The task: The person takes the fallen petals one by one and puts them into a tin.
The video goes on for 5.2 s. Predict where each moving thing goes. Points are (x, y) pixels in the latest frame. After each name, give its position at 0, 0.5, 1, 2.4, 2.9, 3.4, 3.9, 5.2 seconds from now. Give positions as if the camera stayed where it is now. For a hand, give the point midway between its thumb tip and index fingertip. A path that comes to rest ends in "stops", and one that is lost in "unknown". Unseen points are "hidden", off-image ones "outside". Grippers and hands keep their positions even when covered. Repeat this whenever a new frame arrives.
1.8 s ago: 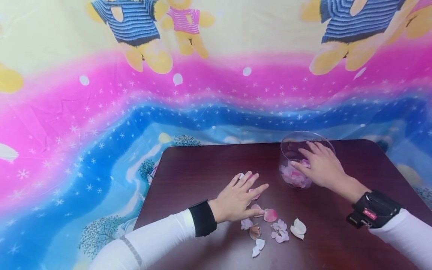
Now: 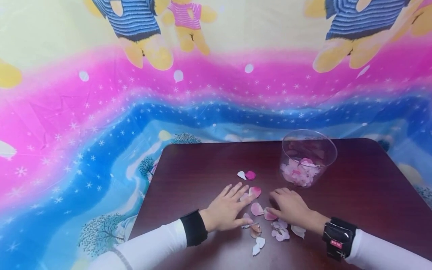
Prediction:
pink and cream petal: (270, 214) (270, 214) (272, 213) (279, 184) (293, 170) hidden hidden hidden
left hand: (255, 210) (261, 224) (259, 224) (257, 197) (266, 198) unknown
right hand: (269, 204) (272, 211) (274, 212) (281, 185) (296, 171) (314, 153) (306, 155) (265, 197)

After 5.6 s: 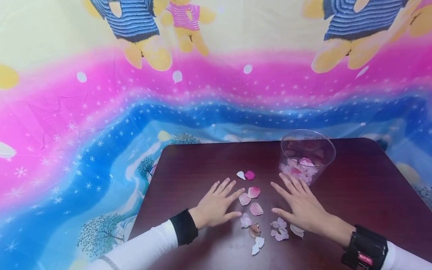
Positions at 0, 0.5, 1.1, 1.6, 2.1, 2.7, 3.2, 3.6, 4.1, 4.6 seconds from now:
left hand: (243, 202) (257, 222) (262, 229) (261, 230) (259, 222) (247, 194) unknown
right hand: (272, 197) (283, 203) (288, 221) (297, 227) (292, 215) (271, 187) (267, 186) (271, 186) (291, 178) (302, 170)

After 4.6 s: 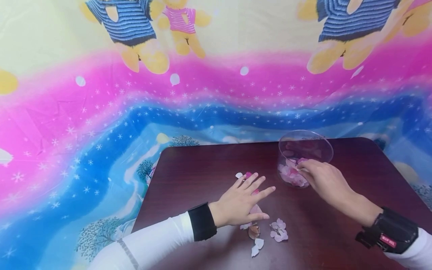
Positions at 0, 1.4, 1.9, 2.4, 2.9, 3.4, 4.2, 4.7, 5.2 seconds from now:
right hand: (300, 170) (301, 158) (276, 178) (263, 188) (257, 182) (253, 179) (252, 182) stops

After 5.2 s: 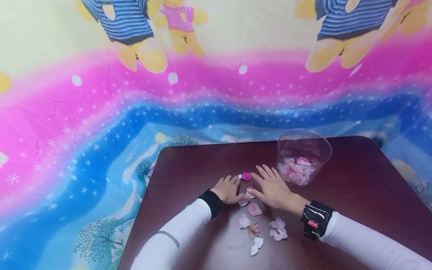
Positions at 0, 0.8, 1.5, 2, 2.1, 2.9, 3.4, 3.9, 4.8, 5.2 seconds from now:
small white petal: (240, 176) (237, 172) (243, 181) (249, 179) (249, 180) (263, 172) (294, 150) (303, 156) hidden hidden
left hand: (245, 189) (240, 183) (244, 192) (243, 191) (242, 191) (252, 194) (267, 206) (261, 206) unknown
right hand: (250, 183) (247, 174) (247, 180) (254, 179) (255, 181) (268, 173) (299, 152) (303, 155) (270, 172) (257, 193)

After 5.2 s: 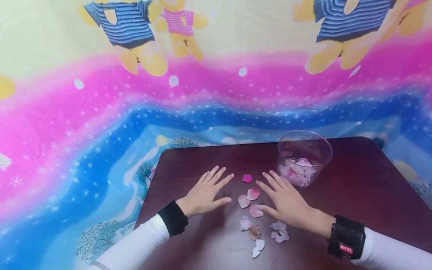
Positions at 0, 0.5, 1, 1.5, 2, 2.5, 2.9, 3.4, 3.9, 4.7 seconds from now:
magenta petal: (247, 178) (247, 178) (247, 178) (248, 178) (249, 178) (250, 178) (259, 182) (260, 183) (278, 180) (308, 152)
right hand: (258, 195) (250, 187) (241, 178) (249, 184) (250, 183) (251, 183) (258, 185) (260, 188) (277, 182) (309, 153)

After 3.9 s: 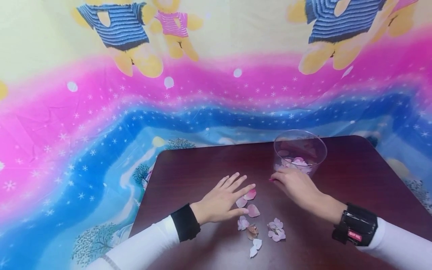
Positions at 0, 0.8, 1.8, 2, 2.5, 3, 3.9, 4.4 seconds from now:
magenta petal: (272, 179) (301, 152) hidden hidden hidden hidden hidden hidden
left hand: (252, 199) (271, 205) unknown
right hand: (273, 182) (303, 153) (285, 163) (274, 172) (262, 187) (252, 194) (248, 196) (249, 196)

